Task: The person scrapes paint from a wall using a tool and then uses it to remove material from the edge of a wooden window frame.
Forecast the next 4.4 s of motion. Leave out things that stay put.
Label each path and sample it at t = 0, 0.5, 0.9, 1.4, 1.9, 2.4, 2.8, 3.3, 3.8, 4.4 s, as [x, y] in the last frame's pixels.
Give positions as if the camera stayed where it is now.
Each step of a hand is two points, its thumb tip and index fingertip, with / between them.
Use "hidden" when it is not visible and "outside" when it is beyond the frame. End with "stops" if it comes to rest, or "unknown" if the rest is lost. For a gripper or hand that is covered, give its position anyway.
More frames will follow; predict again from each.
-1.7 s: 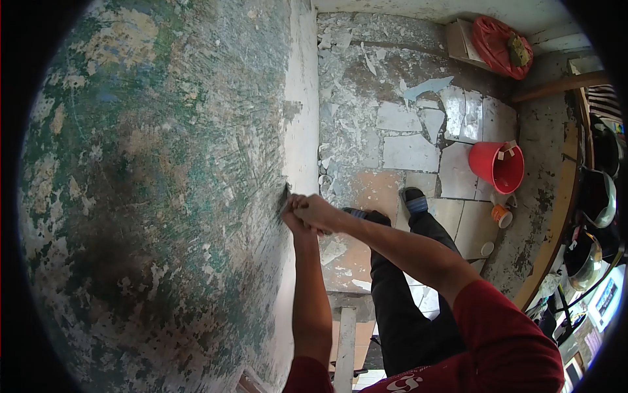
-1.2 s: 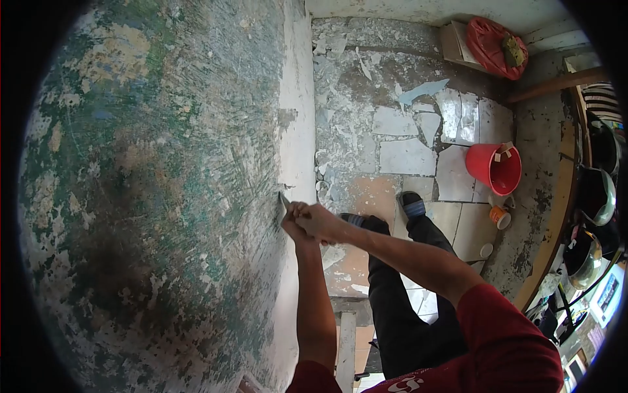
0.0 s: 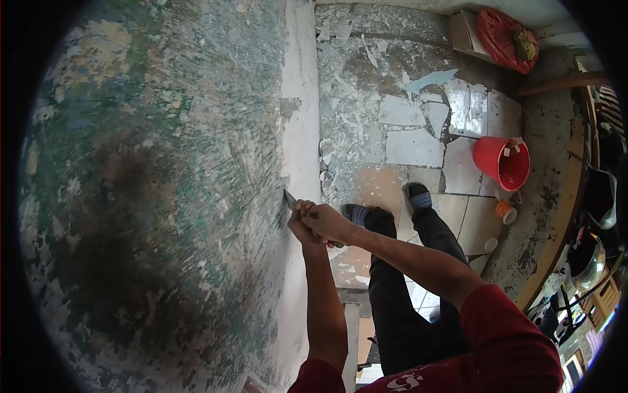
metal paint scraper: [292, 202] [324, 298] [305, 327] [286, 347] [280, 341] [282, 341] [285, 337] [282, 337] [283, 349] [283, 338]
left hand: [298, 204]/[298, 208] [316, 293]/[325, 291] [301, 320]/[312, 323] [284, 340]/[290, 347] [282, 336]/[283, 341] [286, 332]/[288, 338] [288, 328]/[291, 335] [283, 327]/[288, 335] [284, 340]/[287, 347] [283, 331]/[288, 337]
right hand: [304, 218]/[310, 229] [340, 313]/[334, 303] [320, 339]/[318, 341] [299, 363]/[299, 363] [291, 360]/[294, 364] [294, 365]/[297, 367] [295, 358]/[296, 360] [293, 361]/[297, 364] [297, 368]/[302, 371] [294, 358]/[296, 363]

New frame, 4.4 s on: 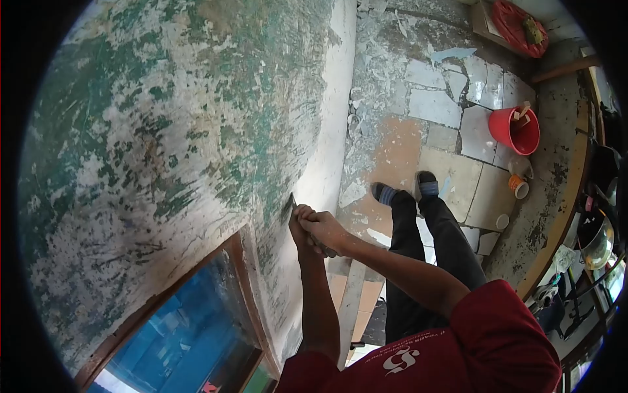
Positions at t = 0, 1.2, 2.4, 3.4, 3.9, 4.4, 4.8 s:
metal paint scraper: [295, 206] [298, 197] [303, 188] [307, 191] [310, 181] [311, 176] [316, 168]
left hand: [296, 210]/[299, 217] [301, 197]/[302, 204] [306, 194]/[307, 202] [308, 194]/[309, 197] [311, 185]/[314, 189] [313, 181]/[313, 184] [318, 172]/[318, 175]
right hand: [304, 220]/[304, 233] [309, 208]/[309, 223] [312, 195]/[312, 209] [319, 196]/[321, 210] [323, 193]/[324, 206] [319, 187]/[323, 202] [325, 176]/[326, 190]

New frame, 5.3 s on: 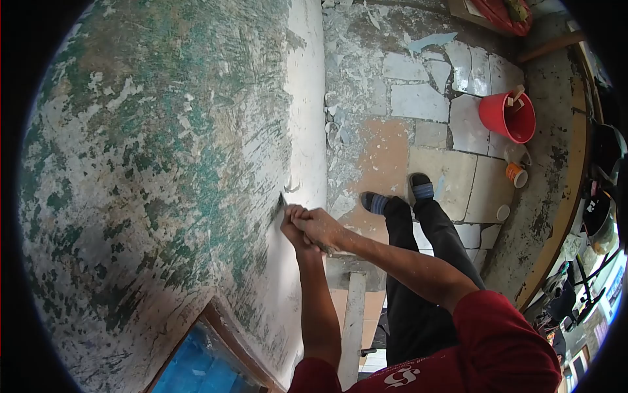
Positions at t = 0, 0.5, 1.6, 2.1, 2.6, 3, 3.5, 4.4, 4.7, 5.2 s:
metal paint scraper: [286, 204] [293, 195] [293, 181] [295, 181] [296, 178] [297, 173] [292, 170] [295, 175] [318, 194] [364, 313]
left hand: [288, 205]/[289, 211] [295, 197]/[297, 200] [295, 185]/[297, 188] [296, 185]/[298, 188] [299, 183]/[300, 187] [299, 174]/[300, 176] [296, 186]/[296, 189] [296, 181]/[298, 184] [317, 193]/[325, 197] [346, 307]/[354, 294]
right hand: [295, 217]/[302, 231] [304, 206]/[307, 219] [301, 192]/[305, 206] [306, 193]/[310, 207] [304, 188]/[311, 204] [308, 184]/[313, 199] [300, 180]/[306, 195] [306, 185]/[307, 198] [327, 197]/[324, 200] [389, 332]/[400, 341]

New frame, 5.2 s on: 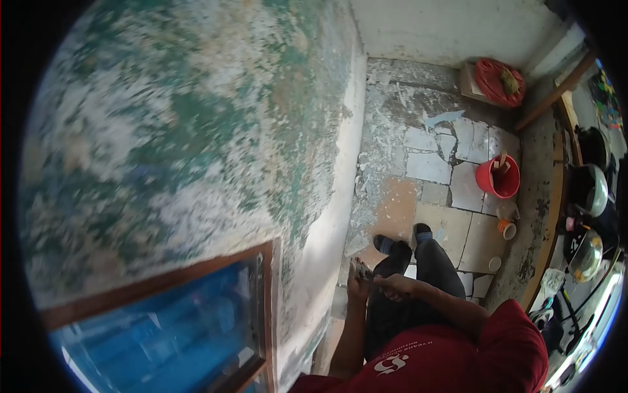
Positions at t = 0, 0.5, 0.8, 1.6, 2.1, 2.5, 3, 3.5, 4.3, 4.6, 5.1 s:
metal paint scraper: [364, 270] [365, 296] [333, 304] [294, 288] [299, 281] [299, 283] [298, 281] [299, 275] [301, 270] [301, 267] [301, 262]
left hand: [353, 268]/[359, 262] [363, 291]/[370, 287] [332, 295]/[336, 294] [296, 282]/[296, 283] [301, 277]/[300, 278] [300, 277]/[301, 279] [301, 274]/[302, 277] [300, 268]/[300, 271] [302, 264]/[302, 268] [299, 259]/[300, 261] [303, 253]/[304, 257]
right hand: [378, 280]/[385, 292] [373, 309]/[376, 319] [342, 313]/[342, 323] [298, 301]/[296, 306] [304, 297]/[301, 300] [304, 299]/[302, 304] [304, 292]/[305, 300] [302, 287]/[305, 296] [301, 279]/[301, 285] [303, 278]/[302, 282] [308, 273]/[308, 278]

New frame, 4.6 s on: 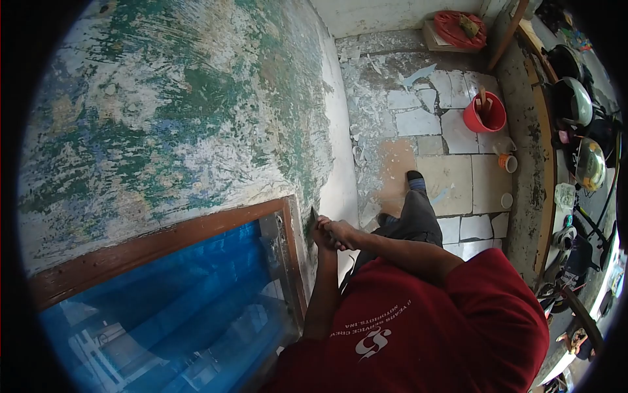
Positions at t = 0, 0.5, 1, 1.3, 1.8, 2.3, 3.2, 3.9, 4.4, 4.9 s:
metal paint scraper: [320, 222] [319, 216] [314, 223] [310, 227] [308, 229] [310, 230] [308, 226] [311, 228] [313, 221] [314, 221]
left hand: [317, 220]/[318, 221] [319, 211]/[320, 214] [314, 223]/[317, 225] [311, 226]/[315, 229] [311, 228]/[313, 232] [312, 229]/[313, 233] [309, 223]/[312, 227] [310, 221]/[312, 224] [311, 215]/[313, 220] [313, 216]/[319, 219]
right hand: [324, 225]/[324, 231] [328, 220]/[328, 226] [321, 232]/[326, 239] [321, 238]/[326, 249] [322, 239]/[326, 253] [323, 241]/[329, 254] [317, 239]/[321, 242] [318, 238]/[320, 244] [315, 228]/[315, 236] [318, 228]/[318, 234]

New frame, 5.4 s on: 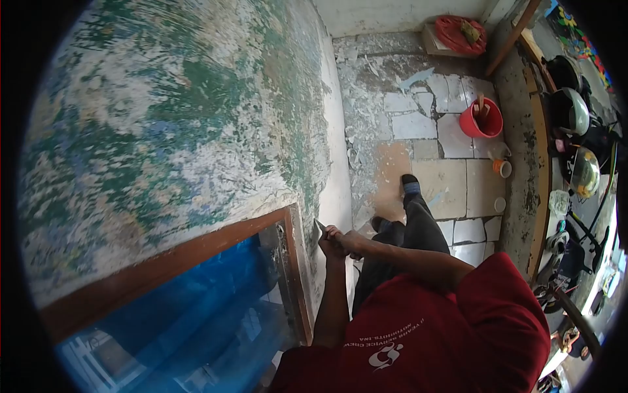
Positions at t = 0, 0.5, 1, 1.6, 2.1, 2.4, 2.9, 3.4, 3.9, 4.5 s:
metal paint scraper: [324, 231] [325, 233] [326, 223] [326, 217] [325, 216] [325, 214] [329, 215] [330, 207] stops
left hand: [323, 228]/[325, 230] [323, 229]/[325, 233] [325, 223]/[325, 226] [326, 218]/[326, 222] [326, 220]/[323, 222] [325, 218]/[325, 223] [331, 215]/[330, 219] [330, 211]/[329, 213] [326, 213]/[327, 216] [331, 210]/[331, 212]
right hand: [336, 234]/[343, 249] [335, 236]/[336, 252] [334, 228]/[338, 245] [336, 223]/[343, 238] [335, 222]/[341, 235] [337, 220]/[343, 234] [340, 217]/[347, 231] [339, 213]/[344, 226] [337, 212]/[343, 223] [338, 209]/[340, 220]

